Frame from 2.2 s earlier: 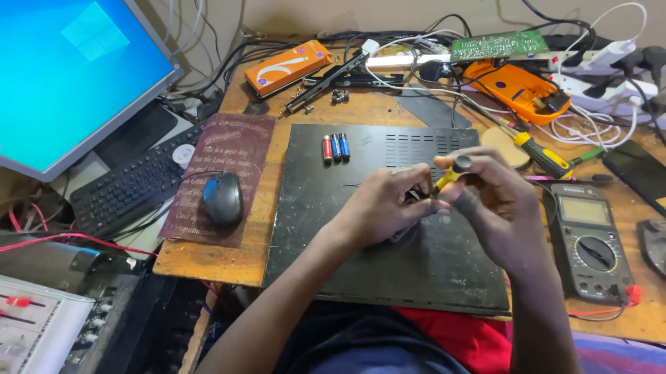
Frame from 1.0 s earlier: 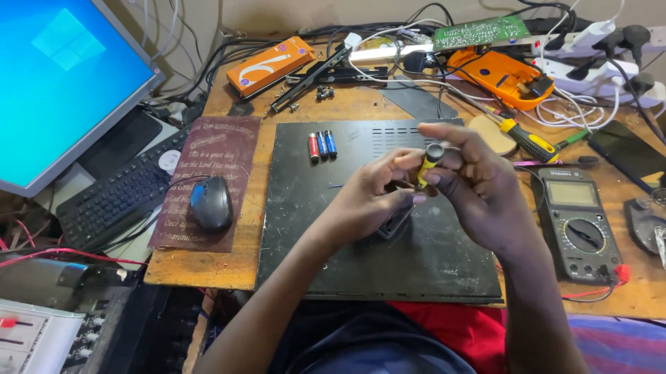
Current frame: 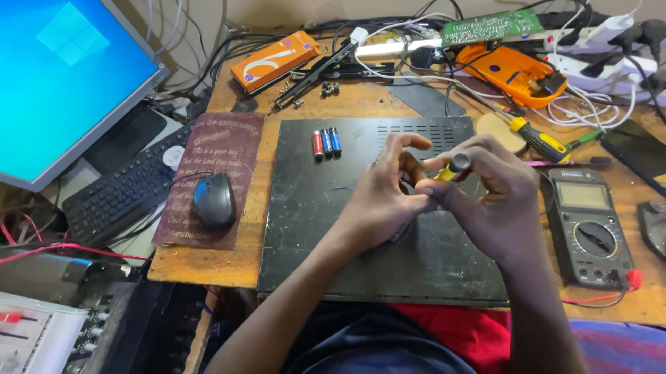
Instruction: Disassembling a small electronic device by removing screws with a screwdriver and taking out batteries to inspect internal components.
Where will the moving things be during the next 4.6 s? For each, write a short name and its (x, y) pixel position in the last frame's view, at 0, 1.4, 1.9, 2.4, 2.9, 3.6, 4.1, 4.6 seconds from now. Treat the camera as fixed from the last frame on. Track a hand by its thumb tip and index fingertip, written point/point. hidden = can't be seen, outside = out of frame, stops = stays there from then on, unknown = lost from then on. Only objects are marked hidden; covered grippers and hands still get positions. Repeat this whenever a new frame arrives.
small yellow and black precision screwdriver: (448, 173) (442, 164) (450, 171) (438, 168) (441, 168) (452, 164) (456, 163) (478, 150)
black device casing half with battery compartment: (405, 203) (410, 195) (410, 196) (401, 209) (401, 214) (395, 212) (395, 217) (389, 209)
left hand: (431, 199)/(430, 151) (450, 205)/(440, 146) (444, 202)/(432, 151) (436, 197)/(432, 152) (426, 194)/(439, 147) (404, 254)/(425, 179) (411, 200)/(415, 194) (394, 163)/(397, 164)
right hand: (418, 183)/(429, 167) (429, 177)/(430, 143) (434, 183)/(434, 145) (441, 170)/(441, 125) (446, 170)/(439, 124) (446, 170)/(453, 128) (449, 167)/(462, 127) (473, 148)/(497, 114)

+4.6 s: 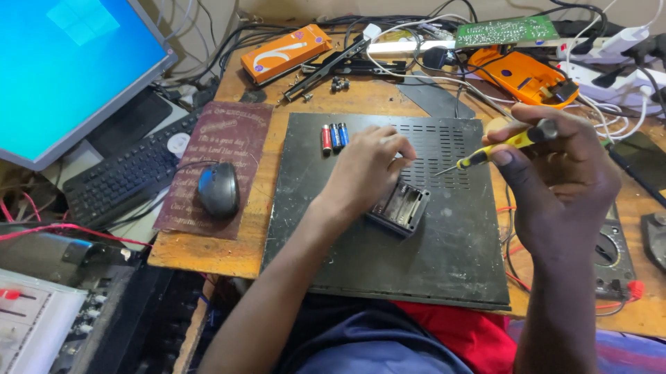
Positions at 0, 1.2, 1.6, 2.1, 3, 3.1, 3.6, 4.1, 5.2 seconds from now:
small yellow and black precision screwdriver: (499, 149) (462, 188) (450, 194) (442, 190) (449, 195) (447, 193) (446, 192) (450, 197) (453, 186)
black device casing half with battery compartment: (399, 206) (398, 201) (404, 205) (406, 203) (412, 203) (403, 203) (405, 199) stops
left hand: (407, 159)/(409, 160) (409, 238)/(408, 186) (433, 238)/(439, 198) (438, 225)/(441, 210) (443, 234)/(432, 201) (430, 220)/(447, 200) (439, 225)/(439, 200) (448, 228)/(463, 168) (448, 231)/(457, 146)
right hand: (494, 146)/(522, 112) (452, 195)/(466, 164) (426, 207)/(460, 192) (441, 202)/(425, 175) (436, 204)/(435, 169) (451, 200)/(449, 149) (443, 206)/(446, 156) (430, 210)/(427, 175) (435, 201)/(436, 172)

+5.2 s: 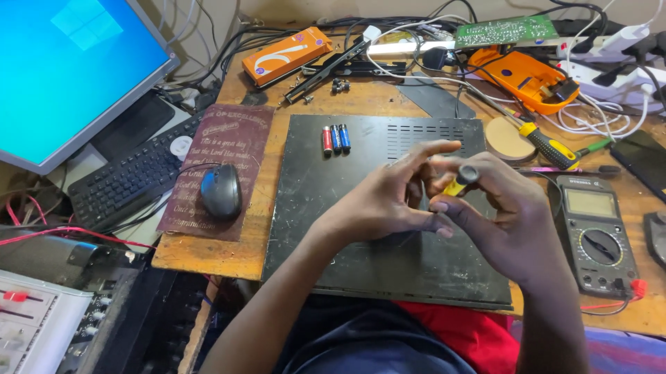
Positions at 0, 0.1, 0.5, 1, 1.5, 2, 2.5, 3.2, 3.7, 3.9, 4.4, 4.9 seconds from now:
small yellow and black precision screwdriver: (455, 187) (455, 186) (473, 184) (487, 168) (455, 177) (461, 176) (458, 171) (458, 150) (428, 131) (428, 131) (421, 133) (420, 131)
black device casing half with battery compartment: (411, 198) (407, 198) (407, 202) (406, 193) (405, 197) (404, 193) (399, 199) (393, 199) (397, 195) stops
black device casing half with round speaker: hidden hidden (409, 220) (408, 217) (407, 219) (406, 220) (400, 221) (395, 217) (399, 211) stops
left hand: (450, 231)/(459, 147) (441, 228)/(452, 142) (407, 235)/(432, 177) (412, 221)/(428, 178) (411, 228)/(436, 166) (413, 225)/(433, 160) (386, 234)/(408, 175) (415, 237)/(389, 153) (418, 224)/(396, 163) stops
right hand: (437, 202)/(437, 173) (446, 203)/(449, 147) (472, 195)/(489, 128) (486, 171)/(494, 124) (457, 189)/(439, 154) (446, 184)/(435, 160) (444, 180)/(433, 161) (446, 156)/(437, 166) (419, 124)/(417, 118) (418, 128)/(415, 126) (404, 137)/(411, 136) (422, 134)/(414, 92)

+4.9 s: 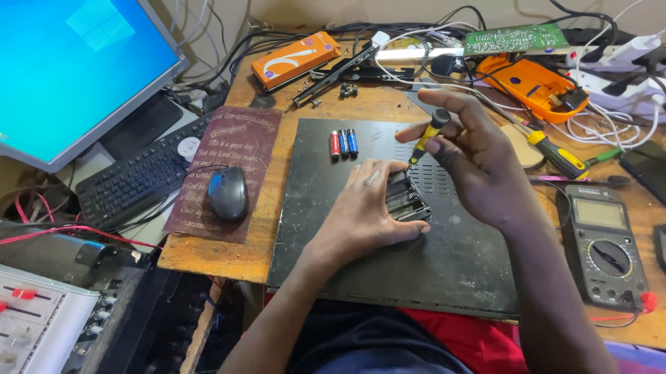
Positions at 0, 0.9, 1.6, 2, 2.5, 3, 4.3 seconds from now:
small yellow and black precision screwdriver: (427, 139) (506, 113) (422, 156) (430, 152) (432, 154) (439, 143) (473, 180)
black device casing half with battery compartment: (404, 198) (387, 169) (380, 155) (379, 161) (379, 162) (404, 138) (452, 164)
black device casing half with round speaker: (406, 216) (404, 214) (404, 214) (404, 214) (404, 214) (414, 195) (430, 216)
left hand: (426, 228)/(406, 169) (411, 197)/(395, 137) (372, 133)/(397, 137) (359, 139)/(389, 145) (356, 137)/(381, 145) (340, 132)/(372, 144) (401, 193)/(404, 156)
right hand: (428, 142)/(421, 101) (502, 122)/(498, 76) (388, 198)/(393, 132) (396, 179)/(396, 129) (396, 181)/(395, 135) (405, 170)/(413, 129) (471, 191)/(454, 145)

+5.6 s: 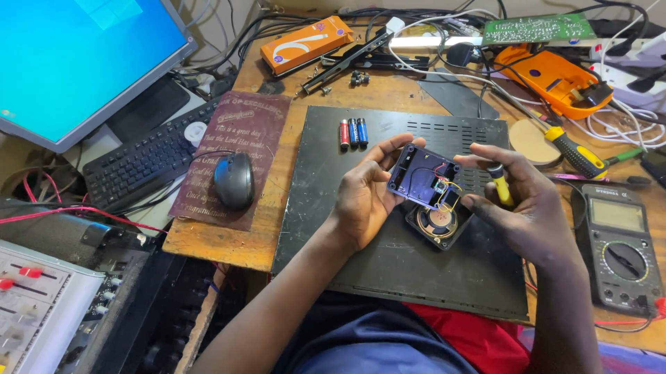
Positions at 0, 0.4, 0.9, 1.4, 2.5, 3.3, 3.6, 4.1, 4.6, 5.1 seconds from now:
small yellow and black precision screwdriver: (502, 188) (502, 188) (521, 175) (510, 162) (522, 189) (446, 145) (444, 146) (438, 141) (436, 133) (416, 136)
black device casing half with battery compartment: (421, 177) (422, 176) (442, 153) (461, 150) (465, 183) (456, 209) stops
black device casing half with round speaker: (438, 218) (438, 218) (438, 218) (438, 218) (423, 219) (400, 219) stops
left hand: (388, 177)/(412, 137) (389, 174)/(413, 135) (428, 136)/(442, 102) (454, 138)/(497, 101) (417, 256)/(418, 189) (392, 164)/(390, 158) (385, 166)/(378, 165) (378, 182)/(380, 182) (382, 177)/(386, 172) (374, 168)/(370, 171)
right hand: (464, 203)/(472, 151) (465, 201)/(473, 152) (482, 185)/(495, 138) (483, 157)/(481, 152) (487, 188)/(492, 178) (434, 158)/(439, 151) (422, 162)/(435, 158) (422, 158)/(425, 162) (416, 150)/(414, 147) (402, 154)/(397, 144)

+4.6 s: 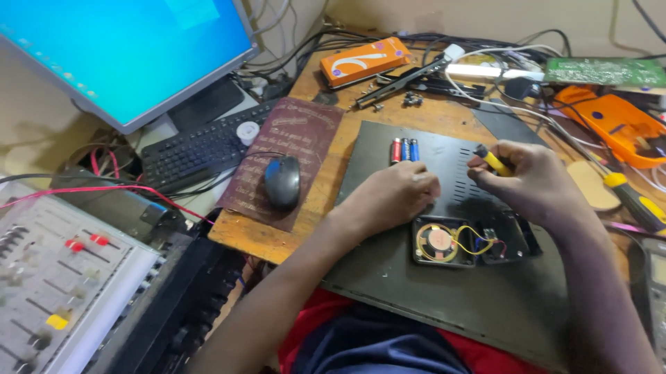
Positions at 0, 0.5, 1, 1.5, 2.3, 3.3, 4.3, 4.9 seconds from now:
small yellow and black precision screwdriver: (494, 162) (471, 162) (459, 182) (452, 180) (456, 183) (460, 176) (465, 163) (465, 130)
left hand: (432, 198)/(436, 193) (425, 188)/(419, 190) (397, 185)/(401, 181) (298, 206)/(305, 197) (404, 206)/(403, 198) (414, 190)/(410, 187) (420, 184)/(414, 183) (442, 149)/(433, 137)
right hand: (471, 176)/(469, 173) (454, 178)/(449, 167) (449, 201)/(442, 194) (441, 199)/(446, 206) (440, 199)/(449, 180) (449, 190)/(445, 191) (452, 179)/(453, 181) (456, 145)/(453, 144)

